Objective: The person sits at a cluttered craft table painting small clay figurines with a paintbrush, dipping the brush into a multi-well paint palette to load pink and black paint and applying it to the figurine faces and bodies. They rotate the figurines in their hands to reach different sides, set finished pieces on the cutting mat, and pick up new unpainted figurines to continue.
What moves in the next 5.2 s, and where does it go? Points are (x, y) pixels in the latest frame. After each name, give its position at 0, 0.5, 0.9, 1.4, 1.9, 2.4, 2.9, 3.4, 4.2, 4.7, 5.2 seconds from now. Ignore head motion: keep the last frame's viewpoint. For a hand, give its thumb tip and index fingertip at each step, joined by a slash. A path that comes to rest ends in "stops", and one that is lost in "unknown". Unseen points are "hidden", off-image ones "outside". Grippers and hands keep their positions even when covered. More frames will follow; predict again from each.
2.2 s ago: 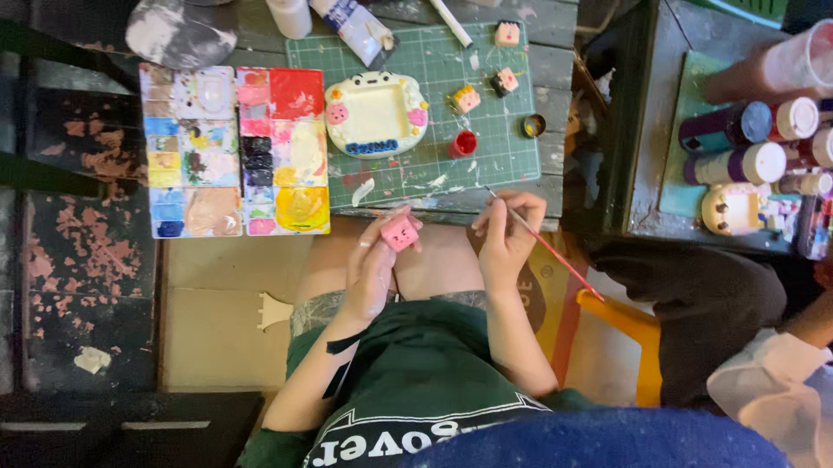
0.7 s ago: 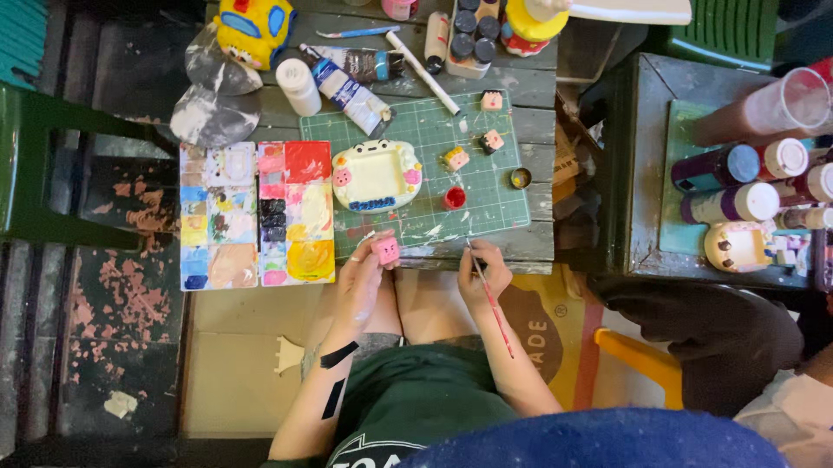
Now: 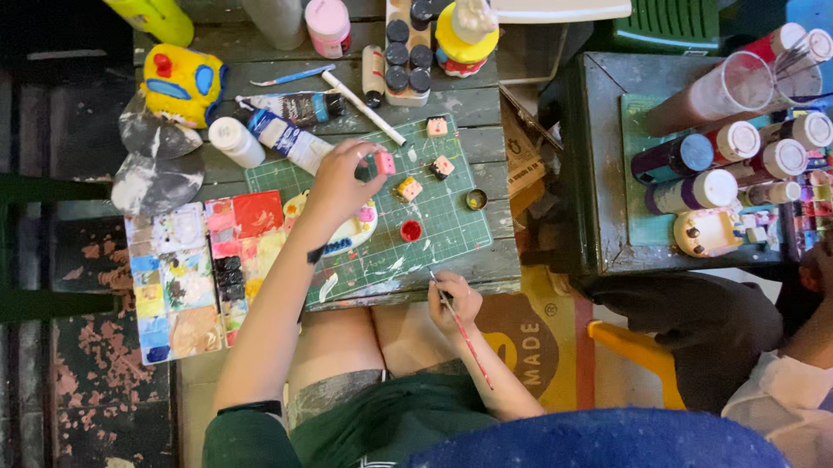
red-handled paintbrush: (462, 330) (458, 321) (458, 322) (480, 229) (468, 244) (438, 406) (448, 425) (475, 399) (498, 358) (499, 291) (457, 174)
black-haired cube head figurine: (441, 166) (441, 166) (441, 166) (441, 166) (455, 180) (396, 319) (369, 342) (380, 359) (388, 352) (355, 289) (365, 277)
left hand: (390, 172)/(385, 143) (376, 164)/(387, 137) (374, 164)/(383, 140) (314, 239)/(302, 223) (325, 297)/(314, 284) (389, 356)/(367, 324) (351, 382)/(343, 342) (353, 397)/(356, 361) (373, 390)/(362, 352) (333, 298)/(352, 294) (357, 280)/(352, 280)
right hand: (428, 275)/(439, 277) (433, 272)/(440, 273) (433, 273)/(439, 273) (455, 191)/(474, 183) (446, 194)/(476, 189) (383, 361)/(425, 353) (432, 390)/(413, 356) (426, 368)/(437, 365) (439, 352)/(443, 358) (463, 241)/(452, 236) (440, 155)/(457, 128)

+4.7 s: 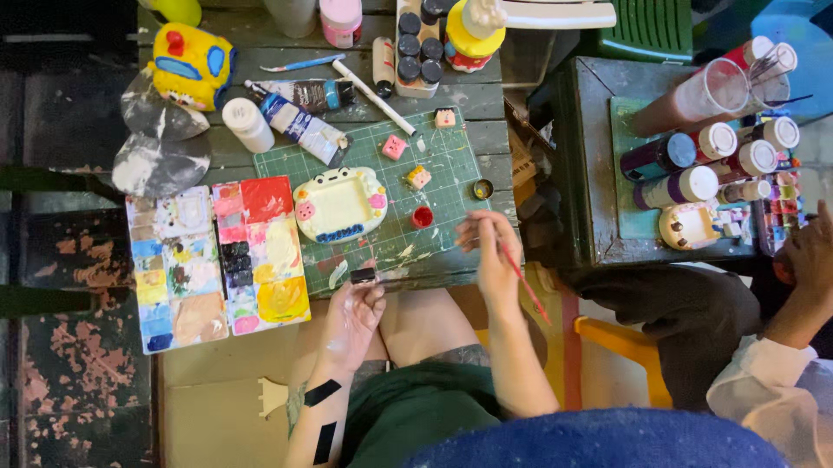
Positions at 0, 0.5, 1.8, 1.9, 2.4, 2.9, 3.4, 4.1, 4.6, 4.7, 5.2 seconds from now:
red-handled paintbrush: (515, 270) (472, 160) (496, 290) (498, 294) (484, 283) (457, 275) (455, 275) (472, 291) (428, 340) (430, 338) (478, 314)
black-haired cube head figurine: (363, 277) (375, 257) (386, 254) (386, 253) (388, 264) (384, 282) (389, 295) (354, 304) (379, 309) (383, 306) (392, 295)
black-haired cube head figurine: (444, 117) (444, 117) (463, 242) (465, 247) (466, 245) (455, 237) stops
left hand: (348, 281)/(367, 277) (377, 260)/(369, 261) (393, 272)/(371, 247) (393, 273)/(371, 246) (392, 274)/(371, 261) (385, 290)/(366, 285) (389, 300)/(374, 301) (350, 314)/(352, 292) (386, 320)/(359, 304) (390, 317)/(362, 301) (394, 306)/(385, 288)
right hand: (481, 222)/(470, 218) (455, 141)/(474, 115) (471, 259)/(508, 246) (471, 266)/(507, 251) (464, 261)/(495, 253) (452, 249)/(473, 247) (450, 248)/(471, 245) (464, 264)/(481, 263) (399, 319)/(415, 302) (401, 316)/(417, 300) (455, 280)/(476, 271)

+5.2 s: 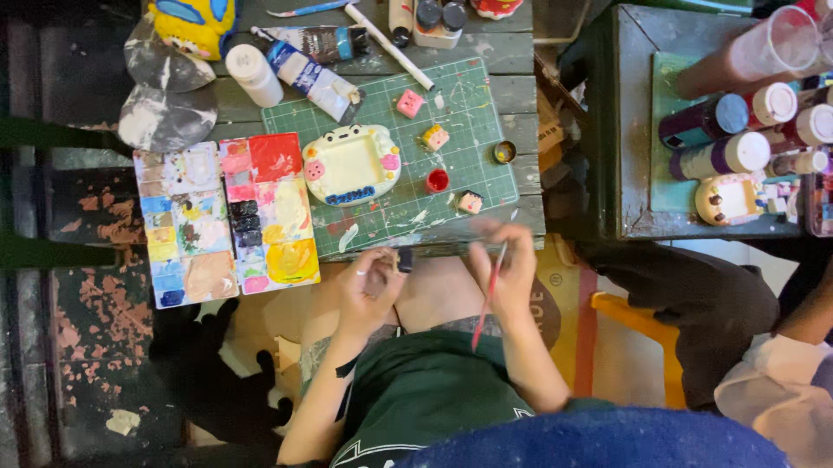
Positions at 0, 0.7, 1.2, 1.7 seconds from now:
red-handled paintbrush: (492, 283) (500, 242) (519, 276) (473, 316)
black-haired cube head figurine: (402, 260) (483, 112) (475, 120) (475, 120)
black-haired cube head figurine: (470, 202) (489, 206) (505, 231) (442, 277)
left hand: (403, 272)/(394, 253) (490, 115)/(477, 94) (431, 167)/(420, 163) (440, 310)/(421, 276)
right hand: (469, 247)/(492, 238) (489, 219)/(520, 215) (499, 242)/(542, 248) (433, 293)/(482, 296)

